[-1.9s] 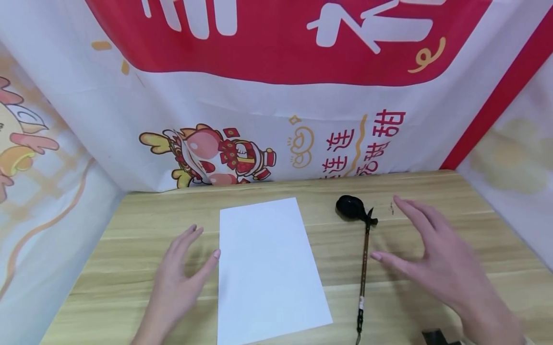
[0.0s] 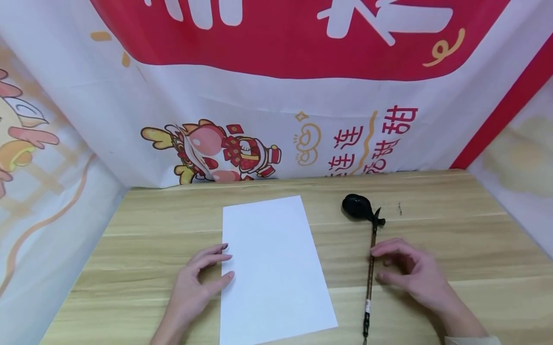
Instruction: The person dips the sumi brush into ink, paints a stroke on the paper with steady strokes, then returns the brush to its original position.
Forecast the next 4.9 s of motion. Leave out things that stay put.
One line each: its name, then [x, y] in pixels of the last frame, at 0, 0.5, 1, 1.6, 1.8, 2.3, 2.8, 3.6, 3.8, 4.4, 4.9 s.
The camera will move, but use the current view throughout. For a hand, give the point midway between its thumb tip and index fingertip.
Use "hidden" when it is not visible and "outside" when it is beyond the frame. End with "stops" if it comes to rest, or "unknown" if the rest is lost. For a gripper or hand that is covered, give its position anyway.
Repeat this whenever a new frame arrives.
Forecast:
brown-handled calligraphy brush: [370, 276] [370, 276] [368, 272] [367, 271] [367, 271] [370, 268] [376, 261] [400, 213] [399, 207] [395, 198] [398, 190]
right hand: [371, 264] [368, 265] [363, 267] [362, 270] [362, 271] [364, 269] [373, 263] [383, 212] [382, 206] [383, 197] [392, 188]

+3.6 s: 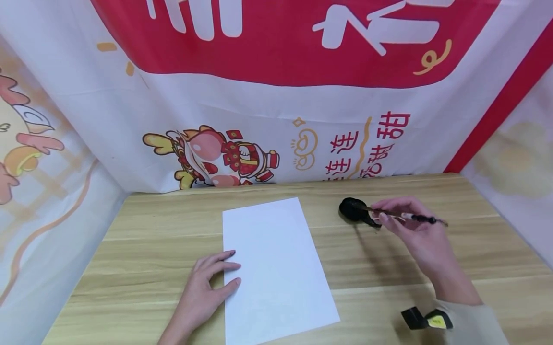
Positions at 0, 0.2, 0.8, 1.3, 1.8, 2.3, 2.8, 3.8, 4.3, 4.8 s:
brown-handled calligraphy brush: [394, 214] [393, 208] [389, 199] [392, 192] [392, 190] [393, 190] [391, 189] [397, 187] stops
right hand: [378, 213] [377, 207] [378, 199] [386, 190] [395, 178] [401, 177] [397, 177] [403, 176] stops

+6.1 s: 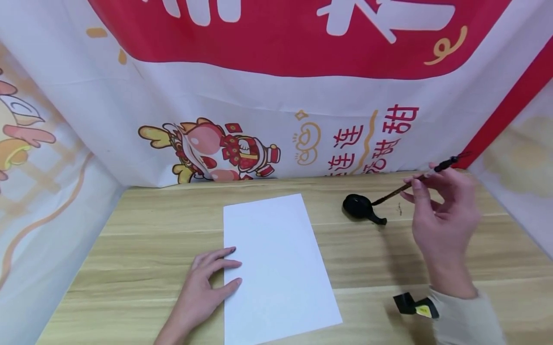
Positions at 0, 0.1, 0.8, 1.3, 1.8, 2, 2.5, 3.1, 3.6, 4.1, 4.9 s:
brown-handled calligraphy brush: [409, 185] [403, 186] [402, 186] [413, 184] [410, 185] [411, 185] [408, 185] [413, 185] [408, 185] [414, 185] [345, 185]
right hand: [419, 173] [413, 174] [412, 175] [425, 169] [422, 172] [421, 172] [418, 172] [423, 170] [419, 172] [427, 169] [356, 171]

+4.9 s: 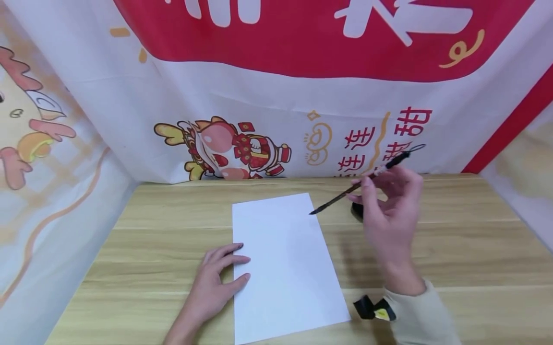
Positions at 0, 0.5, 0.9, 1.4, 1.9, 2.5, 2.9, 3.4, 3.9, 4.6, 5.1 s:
brown-handled calligraphy brush: [358, 185] [302, 192] [292, 196] [280, 202] [276, 206] stops
right hand: [369, 171] [311, 180] [297, 186] [283, 191] [278, 194] [278, 194] [279, 194] [277, 195] stops

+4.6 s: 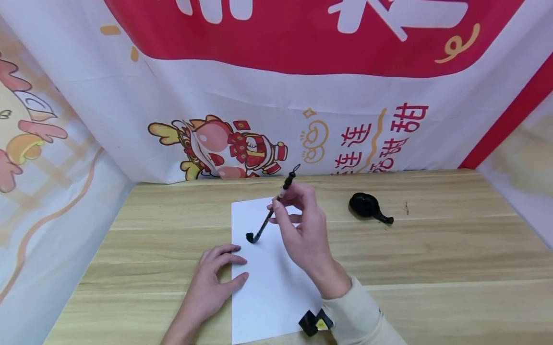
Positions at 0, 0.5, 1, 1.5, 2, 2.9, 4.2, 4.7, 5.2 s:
brown-handled calligraphy brush: [274, 208] [272, 209] [276, 208] [281, 205] [286, 203] [300, 198] [314, 195] stops
right hand: [272, 196] [270, 197] [274, 196] [279, 194] [284, 192] [300, 187] [317, 181] stops

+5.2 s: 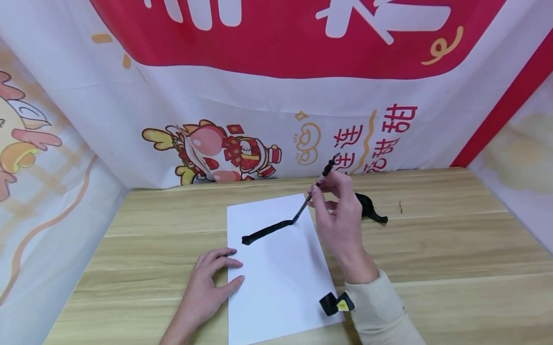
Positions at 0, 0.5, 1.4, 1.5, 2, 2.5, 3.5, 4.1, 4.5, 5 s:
brown-handled calligraphy brush: [311, 195] [312, 194] [313, 194] [313, 194] [314, 194] [314, 194] [316, 195] [332, 186] stops
right hand: [313, 182] [314, 181] [315, 181] [316, 181] [317, 181] [317, 182] [320, 180] [333, 172] [333, 173] [338, 176]

